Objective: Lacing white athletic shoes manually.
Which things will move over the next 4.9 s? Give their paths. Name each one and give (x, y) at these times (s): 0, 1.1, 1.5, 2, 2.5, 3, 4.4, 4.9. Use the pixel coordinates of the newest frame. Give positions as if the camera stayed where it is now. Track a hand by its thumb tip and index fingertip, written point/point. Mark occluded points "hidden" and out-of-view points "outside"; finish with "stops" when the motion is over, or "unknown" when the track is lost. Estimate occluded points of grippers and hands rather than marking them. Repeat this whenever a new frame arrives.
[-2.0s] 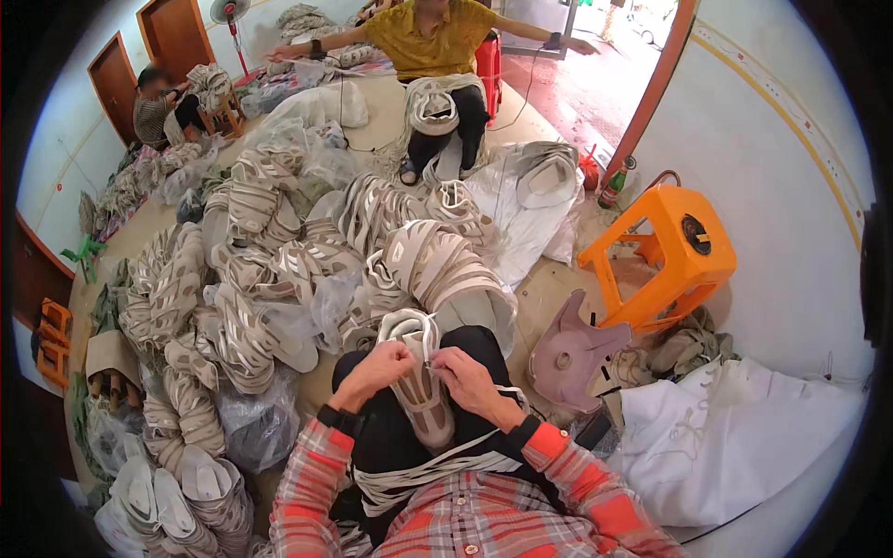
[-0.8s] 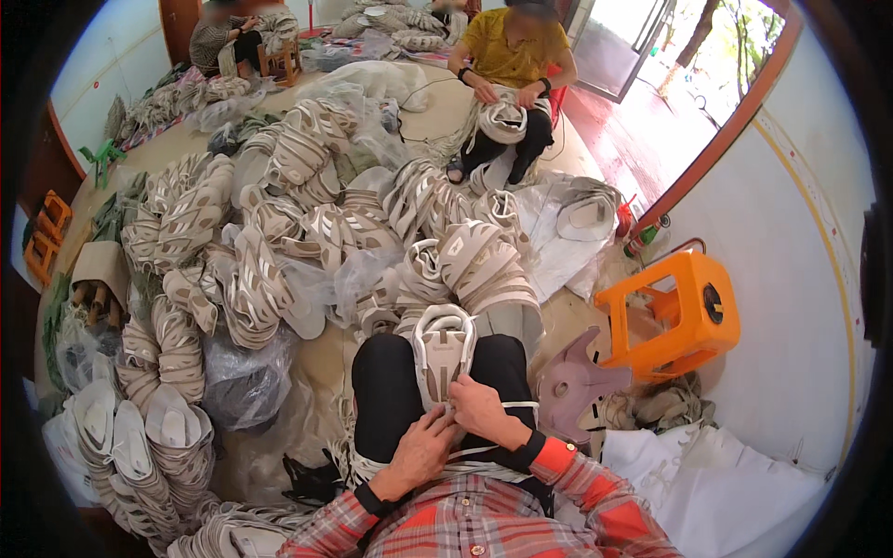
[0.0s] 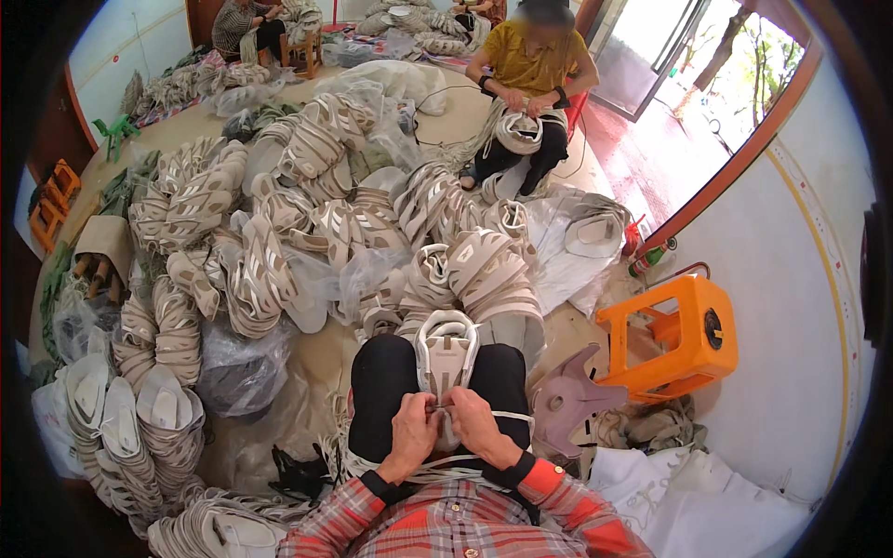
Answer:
flat off-white shoelace: (441, 407) (451, 410) (442, 411) (479, 412) (467, 405) (465, 419) (483, 423) (478, 426)
left hand: (433, 412)/(432, 397) (118, 355)/(117, 347) (243, 398)/(255, 395) (416, 388)/(418, 388) (434, 390)/(437, 385) (458, 410)/(470, 399) (457, 416)/(448, 411) (441, 417)/(434, 406)
right hand: (451, 407)/(449, 399) (736, 414)/(730, 404) (553, 434)/(542, 422) (580, 408)/(562, 394) (506, 382)/(499, 372) (471, 398)/(467, 395) unknown

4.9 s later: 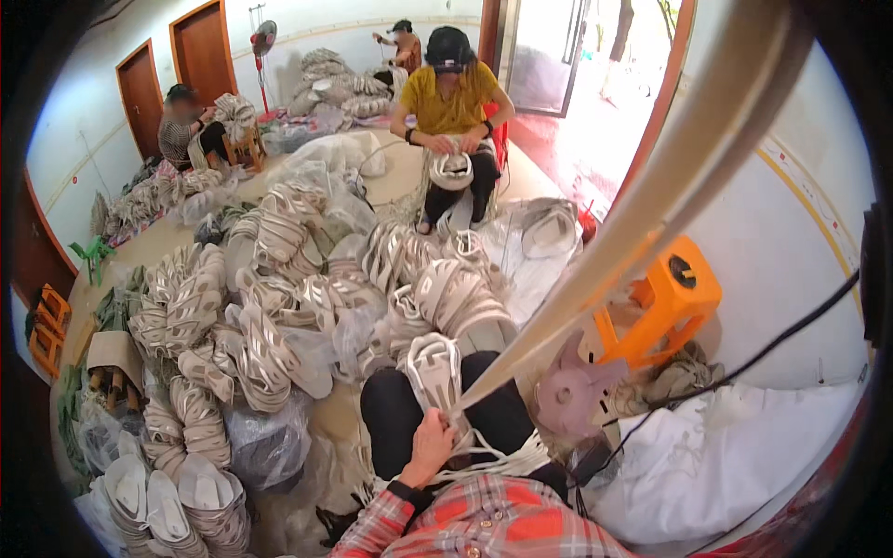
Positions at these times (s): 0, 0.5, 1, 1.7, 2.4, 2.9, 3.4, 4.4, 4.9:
flat off-white shoelace: (459, 406) (439, 405) (451, 420) (452, 417) (452, 413) (431, 406) (390, 339) (386, 467) (436, 461)
left hand: (451, 430)/(442, 422) (241, 468)/(248, 473) (448, 411)/(448, 401) (446, 409)/(456, 413) (428, 380)/(427, 369) (83, 348)/(86, 329) (310, 404)/(309, 385) (232, 504)/(229, 504) (352, 432)/(355, 430)

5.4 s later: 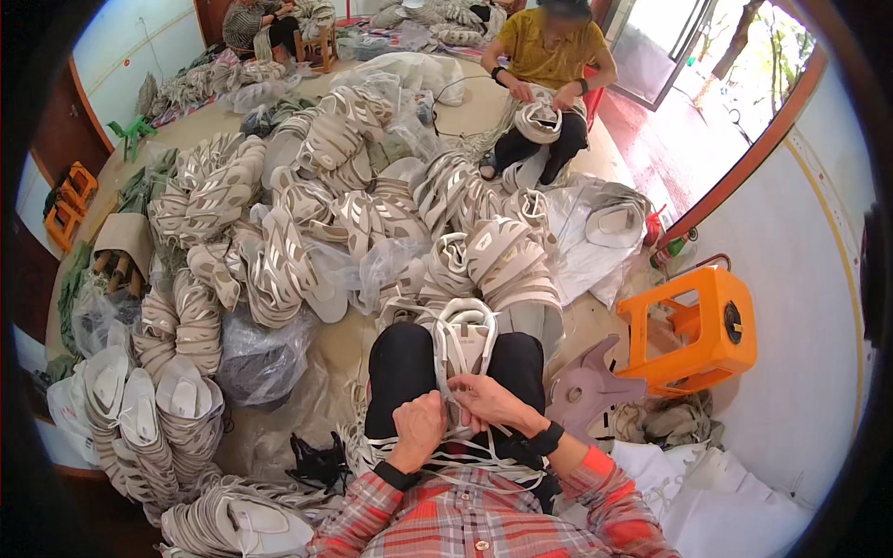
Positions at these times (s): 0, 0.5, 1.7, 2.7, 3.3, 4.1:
flat off-white shoelace: (455, 425) (459, 409) (458, 398) (464, 402) (457, 393) (451, 387)
left hand: (442, 402)/(434, 405) (450, 410)/(444, 414) (453, 393)/(451, 399) (460, 402)/(446, 408) (444, 400)/(451, 382) (348, 373)/(351, 370)
right hand: (459, 391)/(452, 387) (459, 392)/(457, 396) (455, 385)/(455, 390) (489, 345)/(480, 337) (854, 338)/(853, 341) (486, 394)/(488, 393)

